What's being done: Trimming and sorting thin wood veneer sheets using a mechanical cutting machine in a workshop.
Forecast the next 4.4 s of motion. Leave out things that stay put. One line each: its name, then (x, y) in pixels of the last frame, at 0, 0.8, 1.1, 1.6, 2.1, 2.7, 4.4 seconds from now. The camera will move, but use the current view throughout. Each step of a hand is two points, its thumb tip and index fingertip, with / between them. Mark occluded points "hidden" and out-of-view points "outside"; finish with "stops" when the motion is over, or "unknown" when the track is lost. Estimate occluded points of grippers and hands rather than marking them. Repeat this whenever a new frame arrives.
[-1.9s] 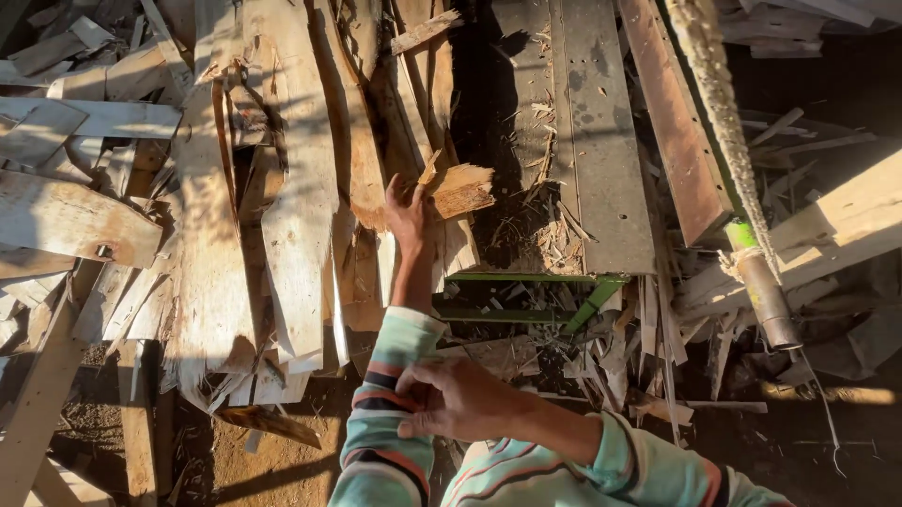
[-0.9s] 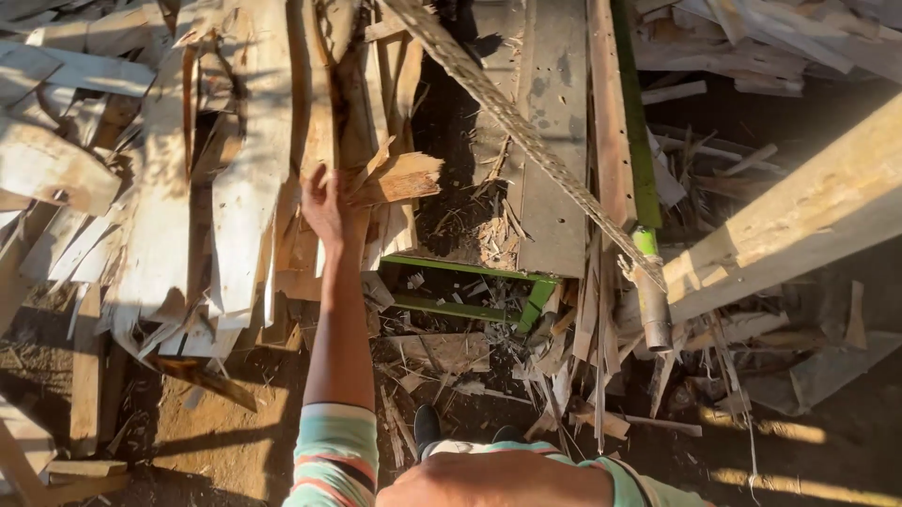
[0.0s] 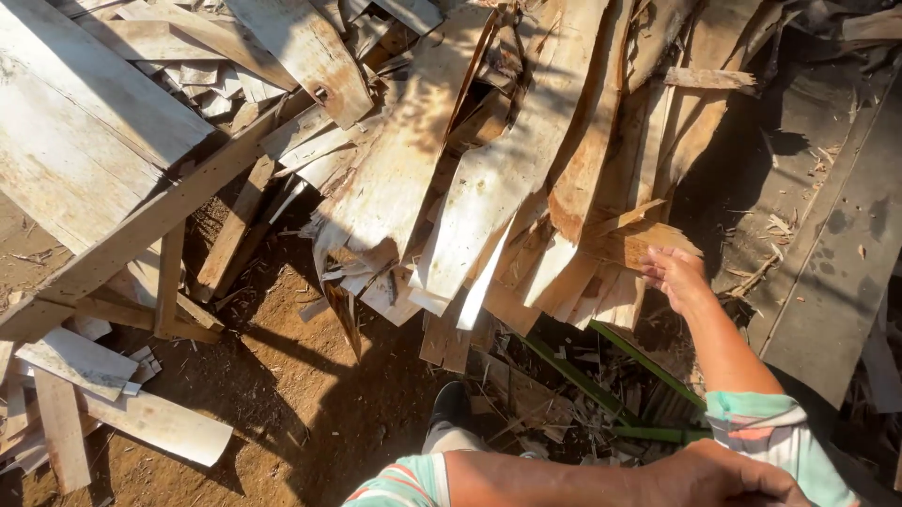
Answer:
wide orange-brown veneer sheet: (397, 162) (405, 149) (397, 117) (431, 152) (511, 84) (620, 230) hidden
curled dark veneer scrap: hidden hidden hidden hidden outside (626, 79) (474, 98)
left hand: (742, 468)/(741, 459) (409, 250)/(404, 226) (391, 190)/(400, 191) (405, 235)/(382, 225) (449, 190)/(450, 180) (508, 279)/(525, 264) (573, 12)/(578, 28)
right hand: (650, 250)/(649, 252) (490, 224)/(514, 212) (431, 210)/(445, 207) (444, 201)/(445, 198) (557, 194)/(551, 187) (610, 310)/(629, 309) unknown

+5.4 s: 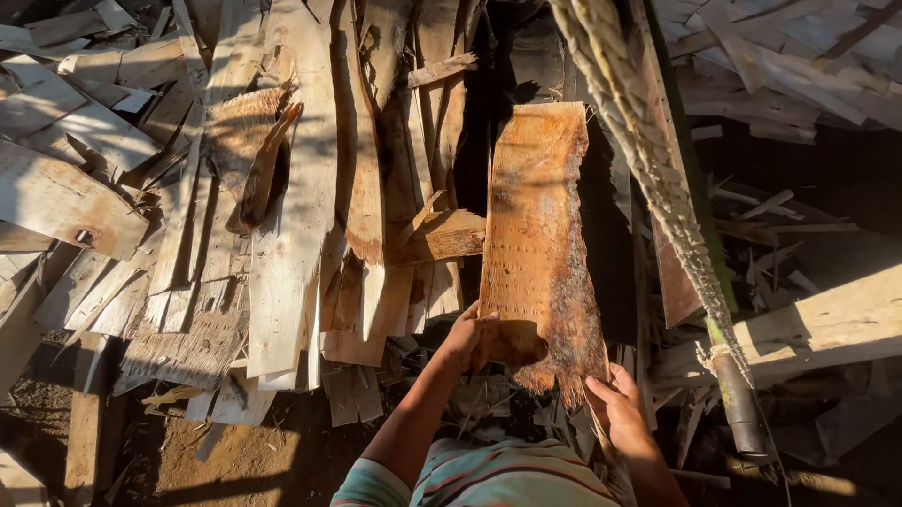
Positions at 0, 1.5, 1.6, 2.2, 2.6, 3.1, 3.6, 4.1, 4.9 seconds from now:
wide orange-brown veneer sheet: (538, 242) (614, 209) (613, 209) (619, 207) (607, 205) (608, 202) (609, 206) (605, 223) (599, 246)
green cutter blade lever with metal handle: (676, 183) (694, 216) (693, 216) (675, 231) (709, 211) (721, 201) (708, 209) (674, 246) (768, 234)
left hand: (496, 322)/(498, 304) (575, 304)/(560, 284) (576, 299)/(559, 280) (579, 298)/(561, 276) (574, 291)/(560, 274) (574, 297)/(563, 279) (569, 285)/(560, 278) (560, 307)/(560, 297) (552, 362)/(546, 344)
right hand: (590, 379)/(592, 368) (703, 411)/(724, 382) (702, 410)/(722, 382) (667, 436)/(683, 416) (715, 407)/(725, 397) (721, 398)/(738, 388) (700, 410)/(719, 404) (642, 441)/(653, 443) (666, 420)/(666, 412)

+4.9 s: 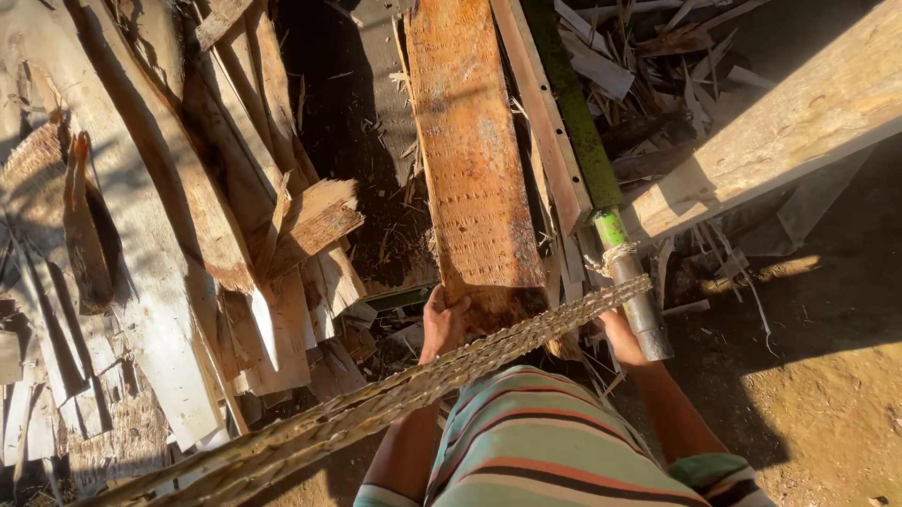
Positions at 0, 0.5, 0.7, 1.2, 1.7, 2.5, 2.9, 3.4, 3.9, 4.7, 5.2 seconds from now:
wide orange-brown veneer sheet: (469, 155) (472, 176) (462, 189) (471, 178) (479, 165) (475, 177) (452, 189) (429, 198) (430, 235) (432, 220) (426, 223)
narrow veneer offcut strip: (571, 282) (609, 185) (631, 245) hidden hidden hidden hidden hidden hidden hidden hidden
thin ragged veneer strip: hidden hidden hidden hidden hidden hidden hidden (520, 341) (498, 344) (498, 344) (551, 295)
left hand: (466, 296)/(457, 278) (445, 304)/(439, 289) (430, 310)/(427, 296) (446, 268)/(441, 253) (446, 290)/(443, 274) (449, 298)/(452, 297) (448, 319)/(429, 312) (494, 268)/(459, 229) (453, 344)/(446, 319) (441, 346)/(434, 318) (428, 347)/(420, 310)
right hand: (591, 301)/(594, 288) (614, 285)/(622, 286) (644, 291)/(649, 295) (580, 306)/(579, 301) (549, 326)/(545, 328) (526, 334)/(521, 314) (507, 359)/(523, 346) (482, 378)/(481, 350) (513, 252)/(517, 218) (494, 218)/(490, 218) (547, 301)/(555, 286)

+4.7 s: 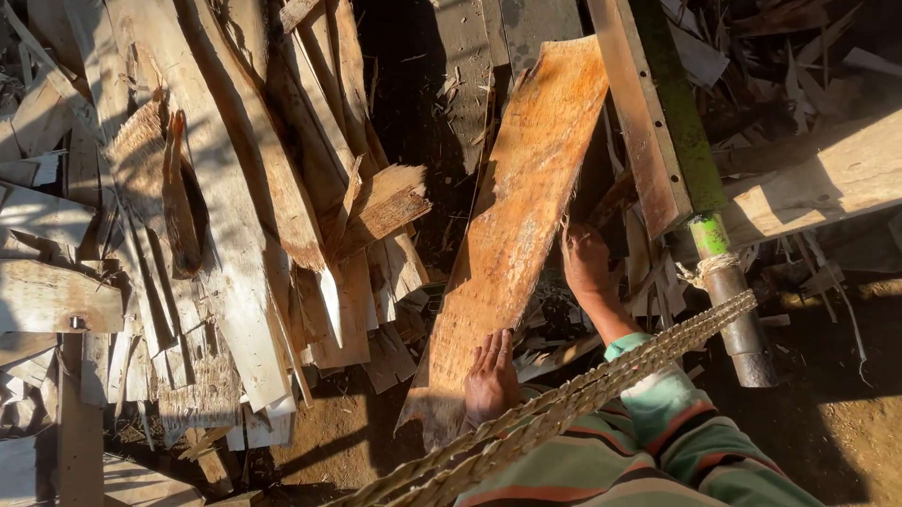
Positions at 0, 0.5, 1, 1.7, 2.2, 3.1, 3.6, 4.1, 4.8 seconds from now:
wide orange-brown veneer sheet: (510, 232) (506, 240) (489, 295) (493, 284) (510, 316) (483, 297) (394, 396) (289, 242) (548, 163)
thin ragged veneer strip: (552, 361) (630, 325) (520, 392) (755, 355) hidden hidden hidden hidden hidden
left hand: (505, 364)/(502, 335) (492, 364)/(488, 325) (452, 428)/(455, 394) (412, 447)/(415, 413) (448, 481)/(448, 448) (461, 410)/(457, 384) unknown
right hand: (577, 235)/(573, 235) (624, 330)/(635, 316) (584, 383)/(578, 336) (660, 409)/(660, 403) (747, 263)/(767, 250) (707, 302)/(703, 292) (546, 278)/(522, 246) (531, 339)/(547, 327) (592, 319)/(597, 293)

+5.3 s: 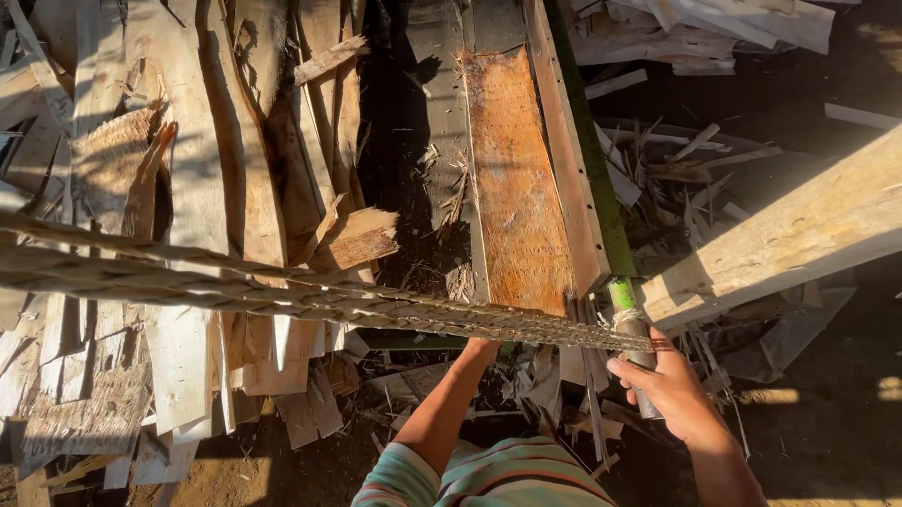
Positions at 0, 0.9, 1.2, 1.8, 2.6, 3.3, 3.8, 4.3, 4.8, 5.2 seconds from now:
wide orange-brown veneer sheet: (517, 190) (515, 166) (519, 163) (521, 163) (524, 155) (536, 142) (536, 142) (525, 132) (517, 139) (455, 175)
green cutter blade lever with metal handle: (579, 155) (576, 169) (578, 166) (586, 172) (592, 172) (596, 162) (582, 177) (588, 143) stops
left hand: (507, 311)/(510, 309) (503, 270)/(496, 271) (509, 269)/(500, 273) (501, 259)/(501, 266) (505, 249)/(490, 252) (605, 273)/(607, 259) (689, 339)/(646, 346) (550, 247)/(524, 237) (515, 252)/(487, 244) (387, 261)/(377, 257)
right hand: (618, 359)/(620, 334) (605, 358)/(618, 328) (607, 357)/(621, 329) (615, 357)/(627, 326) (616, 358)/(631, 333) (619, 351)/(633, 317) (611, 363)/(615, 364) (617, 344)/(625, 329) (613, 343)/(623, 335) (611, 348)/(621, 341)

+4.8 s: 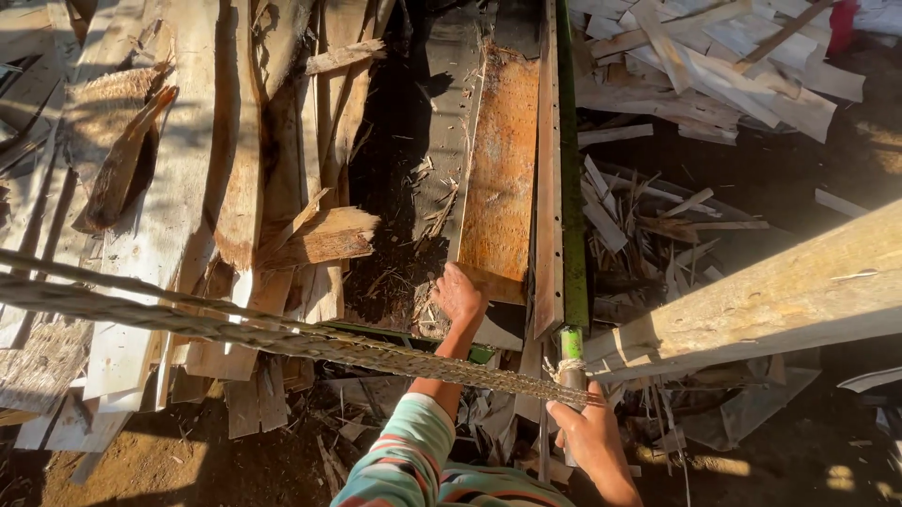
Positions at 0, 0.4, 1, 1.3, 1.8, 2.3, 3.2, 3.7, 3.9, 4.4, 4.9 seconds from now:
wide orange-brown veneer sheet: (499, 172) (425, 198) (305, 245) (305, 245) (291, 235) (285, 206) (334, 202) (333, 197) (331, 181) (427, 267) (432, 282)
green cutter blade lever with metal handle: (562, 190) (560, 196) (534, 217) (537, 212) (537, 204) (537, 212) (552, 198) (532, 210) (547, 207) (551, 227) (555, 245)
left hand: (482, 282)/(457, 269) (347, 270)/(338, 263) (112, 340)/(121, 331) (362, 289)/(381, 294) (349, 252)/(356, 252) (330, 248)/(336, 245) (349, 229)/(353, 229) (355, 220)/(346, 223) (350, 212)/(339, 207) (404, 322)/(379, 302) (416, 365)/(413, 350)
right hand: (551, 402)/(565, 395) (548, 407)/(561, 400) (540, 425)/(552, 410) (538, 419)/(550, 407) (529, 412)/(545, 395) (531, 410)/(547, 388) (574, 398)/(588, 384) (529, 417)/(539, 401) (549, 418)/(557, 415) (538, 411)/(548, 415) (543, 419)/(550, 424)

